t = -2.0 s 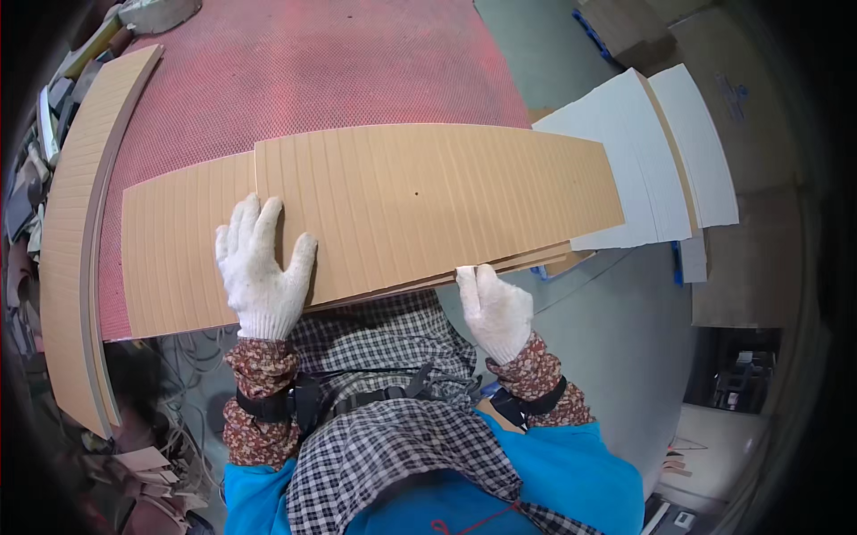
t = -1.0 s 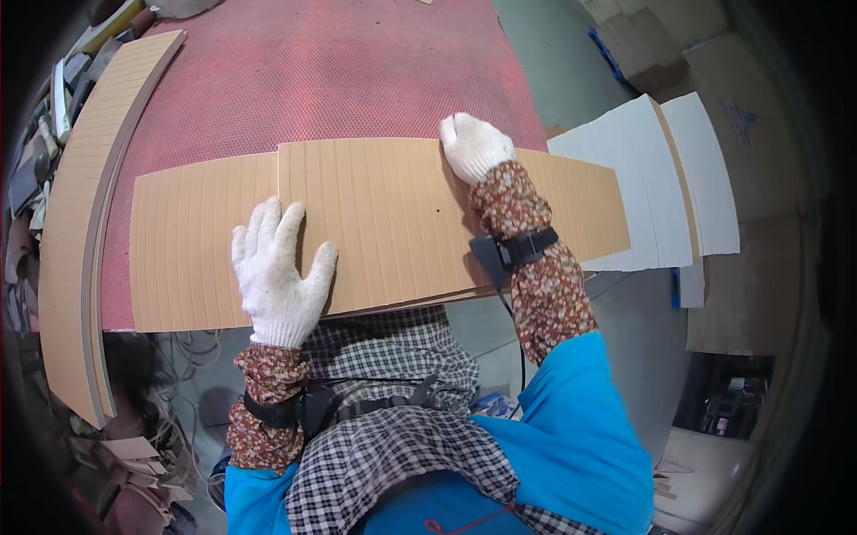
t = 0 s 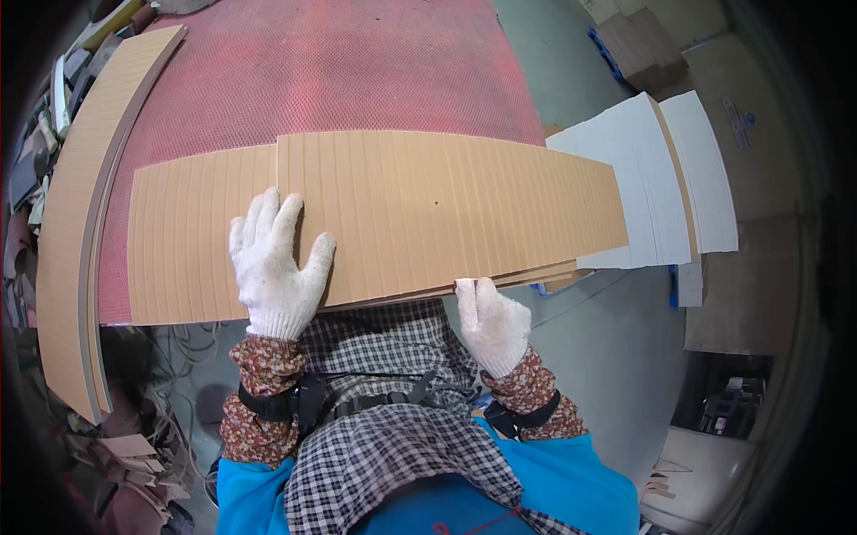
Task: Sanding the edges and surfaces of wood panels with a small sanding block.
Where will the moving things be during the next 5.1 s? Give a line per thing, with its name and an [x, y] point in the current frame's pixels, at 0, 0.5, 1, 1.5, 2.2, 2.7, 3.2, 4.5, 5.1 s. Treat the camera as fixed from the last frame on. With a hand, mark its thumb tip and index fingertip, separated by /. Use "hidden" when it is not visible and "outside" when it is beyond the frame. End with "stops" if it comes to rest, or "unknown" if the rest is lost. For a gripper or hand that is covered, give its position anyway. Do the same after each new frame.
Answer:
small white sanding block: [465, 282] [448, 139] [449, 141] [458, 302] [445, 224] [422, 108] [451, 259] [423, 115] [436, 228]
right hand: [463, 293]/[466, 289] [446, 150]/[454, 155] [446, 156]/[453, 158] [455, 313]/[460, 309] [446, 238]/[450, 238] [420, 113]/[430, 122] [452, 269]/[456, 277] [416, 123]/[429, 127] [438, 243]/[440, 242]

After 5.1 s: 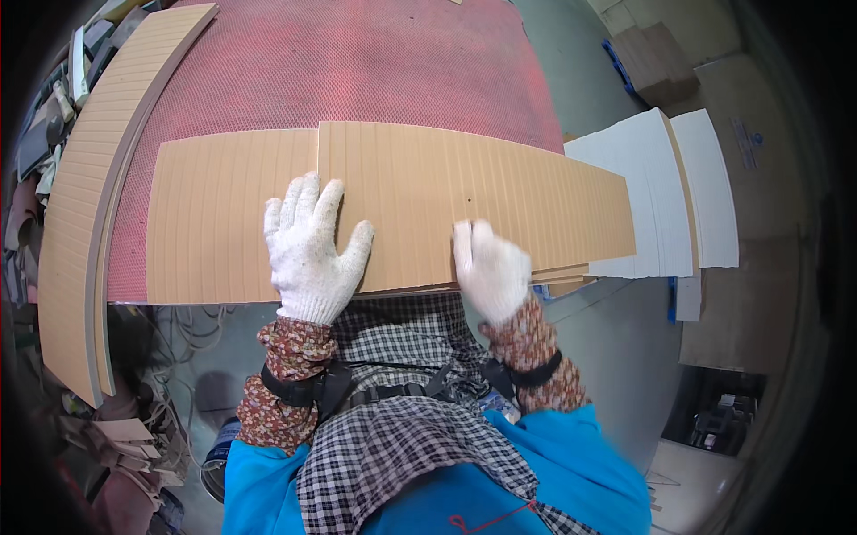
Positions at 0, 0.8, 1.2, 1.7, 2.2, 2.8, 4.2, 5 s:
small white sanding block: [462, 225] [453, 268] [444, 133] [441, 140] [451, 299] [440, 231] [437, 283] [422, 116]
right hand: [464, 239]/[465, 239] [454, 279]/[455, 279] [441, 150]/[450, 148] [441, 154]/[448, 155] [448, 308]/[454, 305] [441, 246]/[447, 249] [436, 296]/[439, 288] [416, 129]/[428, 130]

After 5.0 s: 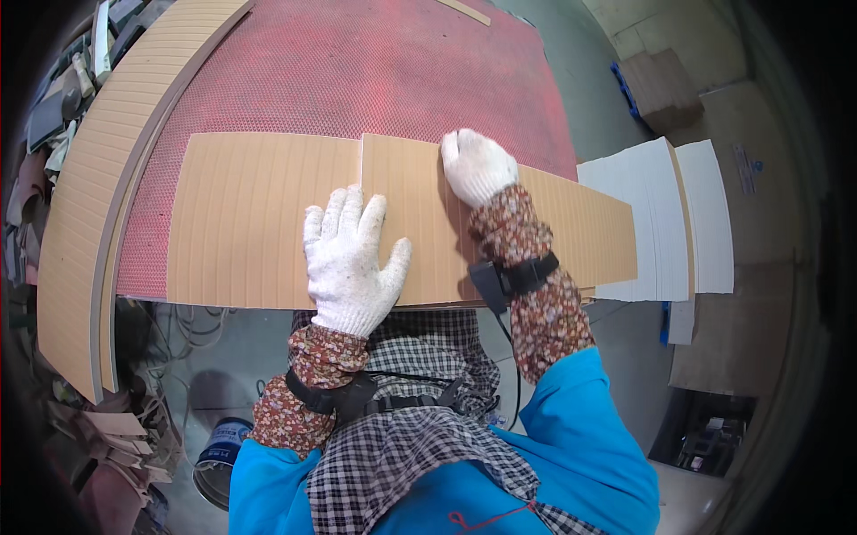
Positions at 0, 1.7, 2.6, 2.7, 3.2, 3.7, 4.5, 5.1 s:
small white sanding block: [451, 135] [442, 175] [438, 310] [448, 317] [537, 262] [558, 253] [476, 273] [460, 122]
tan grooved wood panel: [510, 223] [510, 223] [510, 223] [510, 223] [525, 231] [557, 230] stops
right hand: [446, 147]/[455, 149] [440, 190]/[445, 194] [434, 323]/[447, 324] [448, 327]/[454, 326] [535, 264]/[533, 271] [556, 262]/[554, 260] [476, 289]/[479, 288] [463, 133]/[462, 136]

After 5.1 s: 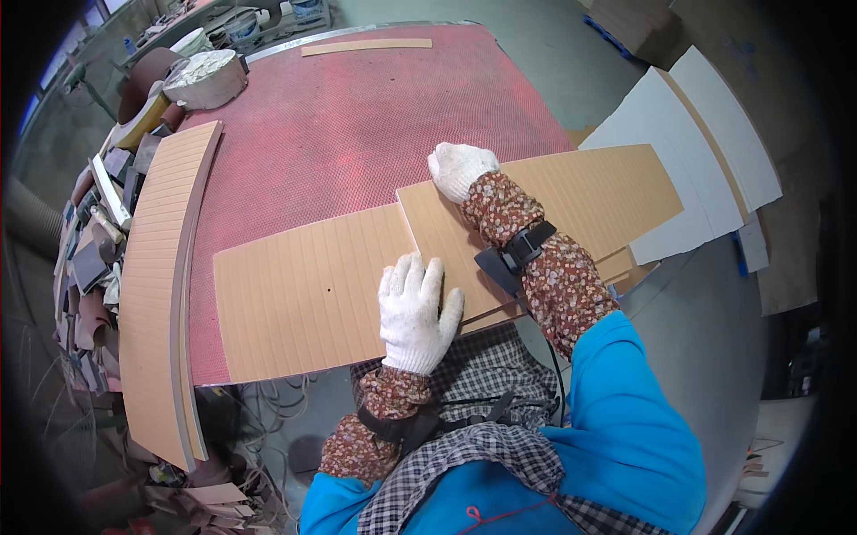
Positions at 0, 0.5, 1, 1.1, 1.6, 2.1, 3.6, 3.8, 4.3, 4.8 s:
small white sanding block: [434, 155] [498, 298] [489, 309] [485, 305] [430, 166] [462, 237] [414, 162] [429, 180] [480, 325] [463, 305]
right hand: [439, 164]/[443, 166] [497, 305]/[510, 313] [493, 326]/[495, 318] [489, 321]/[494, 318] [435, 176]/[442, 179] [462, 247]/[475, 255] [422, 170]/[426, 172] [430, 196]/[439, 199] [483, 340]/[483, 332] [470, 317]/[474, 316]

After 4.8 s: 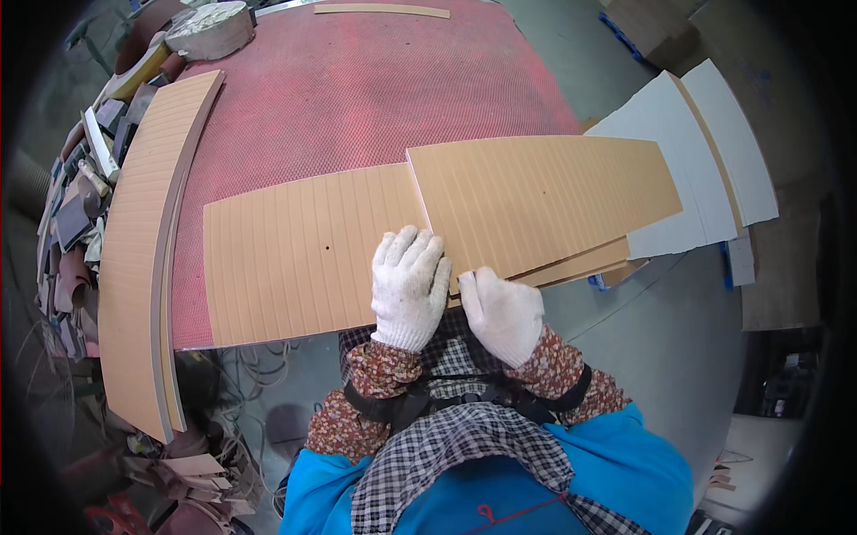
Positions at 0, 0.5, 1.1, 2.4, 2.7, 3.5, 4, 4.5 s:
small white sanding block: [466, 277] [415, 128] [457, 237] [647, 208] [635, 198] [562, 178] [622, 265] [614, 265]
tan grooved wood panel: [560, 197] [560, 197] [560, 197] [549, 182] [532, 172] [437, 96] stops
left hand: [444, 262]/[438, 244] [445, 264]/[439, 244] [445, 261]/[440, 243] [458, 227]/[429, 214] [405, 194]/[403, 211] [272, 154]/[243, 152] [422, 168]/[396, 151] [399, 138]/[372, 154]
right hand: [472, 289]/[476, 289] [424, 140]/[428, 143] [456, 248]/[468, 256] [655, 200]/[645, 194] [645, 188]/[637, 187] [567, 165]/[559, 181] [621, 266]/[619, 271] [615, 266]/[615, 276]

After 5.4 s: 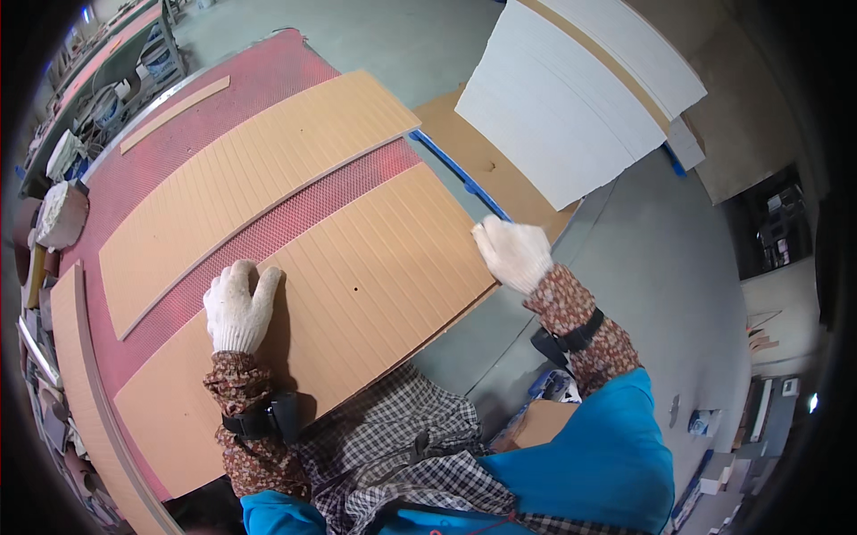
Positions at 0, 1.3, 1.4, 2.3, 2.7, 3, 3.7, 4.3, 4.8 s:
small white sanding block: [478, 229] [506, 278] [503, 277] [406, 148] [489, 255] [510, 290] [435, 201] [442, 202] [501, 293]
right hand: [479, 235]/[489, 236] [504, 285]/[516, 285] [501, 283]/[513, 282] [404, 152]/[417, 161] [488, 259]/[502, 262] [507, 302]/[518, 302] [433, 207]/[444, 208] [443, 206]/[456, 211] [495, 304]/[508, 302]

